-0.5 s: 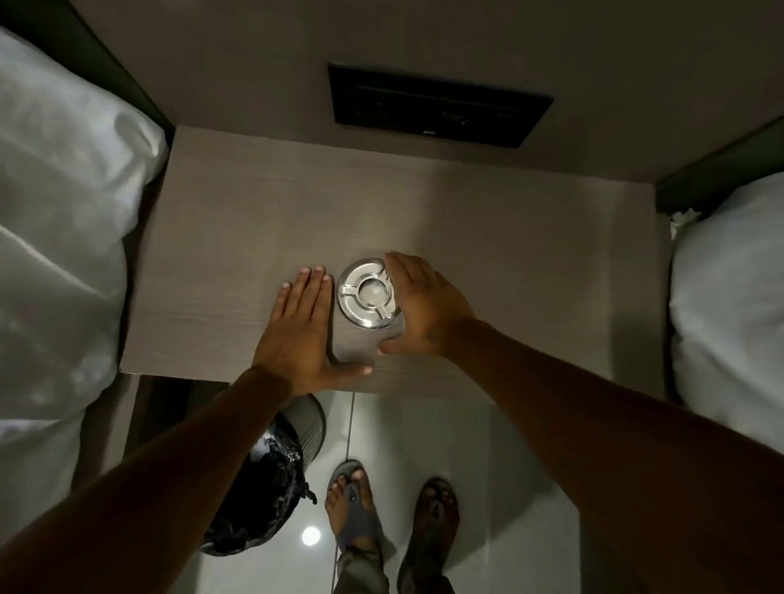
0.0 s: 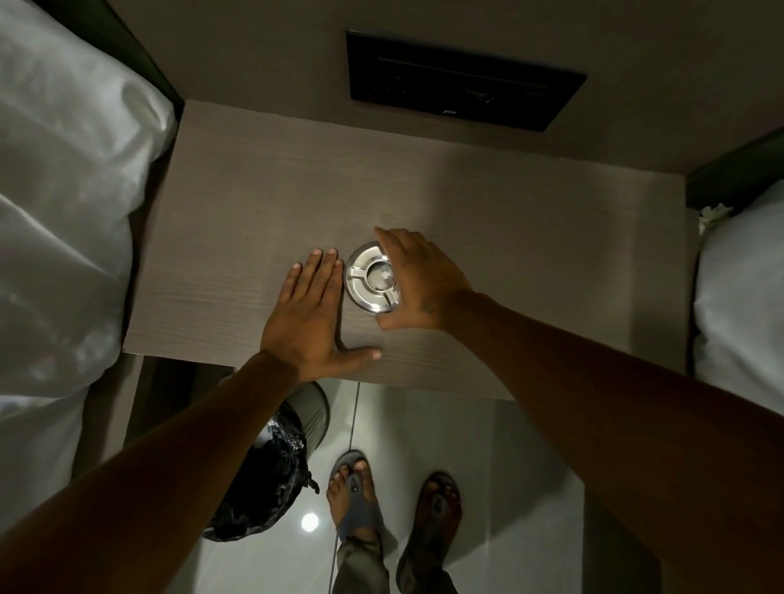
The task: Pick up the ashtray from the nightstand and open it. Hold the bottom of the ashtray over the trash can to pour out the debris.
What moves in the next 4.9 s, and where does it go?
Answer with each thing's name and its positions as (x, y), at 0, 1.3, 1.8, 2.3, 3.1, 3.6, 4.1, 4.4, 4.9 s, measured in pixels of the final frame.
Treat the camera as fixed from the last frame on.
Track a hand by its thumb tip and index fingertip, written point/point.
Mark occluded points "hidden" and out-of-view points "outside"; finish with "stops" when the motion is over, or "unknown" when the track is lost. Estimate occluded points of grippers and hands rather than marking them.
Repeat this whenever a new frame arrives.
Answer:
steel ashtray lid with center hole: (379, 277) (358, 286) (387, 259) (372, 279) stops
round steel ashtray bowl: (379, 279) (359, 289) (308, 315) (296, 325) (243, 433) (253, 421) (261, 420) (258, 420) (215, 426)
left hand: (379, 342)/(333, 260) (355, 255)/(394, 272) (296, 274)/(354, 297) (277, 284)/(343, 301) (281, 415)/(215, 427) (294, 401)/(232, 418) (298, 399)/(237, 417) (298, 399)/(238, 416) (161, 423)/(234, 392)
right hand: (381, 323)/(381, 229) (364, 338)/(352, 244) (379, 310)/(387, 225) (390, 367)/(411, 244) (384, 381)/(414, 253) (384, 382)/(413, 254) (383, 381)/(414, 254) (384, 380)/(416, 252) (383, 372)/(416, 247)

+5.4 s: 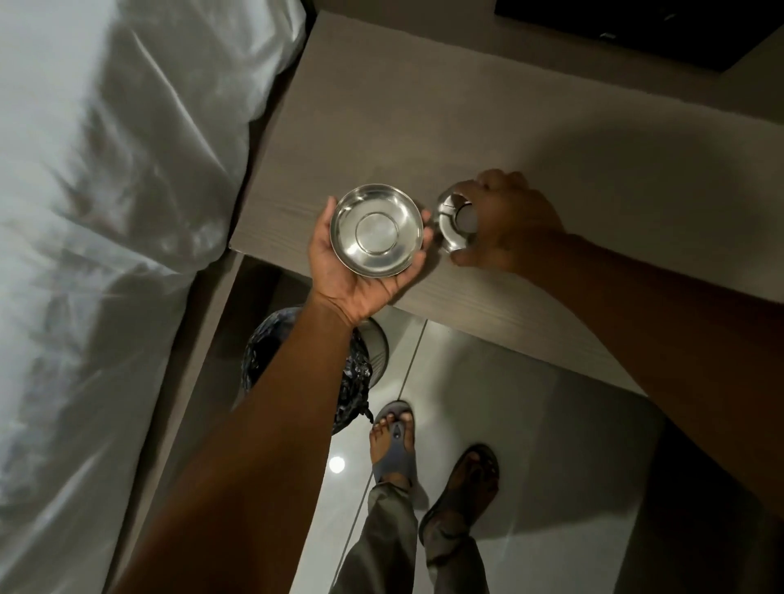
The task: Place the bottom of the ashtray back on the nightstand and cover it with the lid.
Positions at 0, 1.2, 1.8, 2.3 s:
steel ashtray lid with center hole: (468, 219) (485, 216) (483, 215) (503, 211)
round steel ashtray bowl: (376, 230) (481, 221) (483, 219) (505, 214)
left hand: (341, 195)/(417, 209) (479, 176)/(523, 186) (475, 190)/(510, 192) (478, 194)/(511, 200)
right hand: (454, 260)/(457, 190) (495, 252)/(472, 174) (472, 256)/(475, 179) (489, 253)/(492, 170)

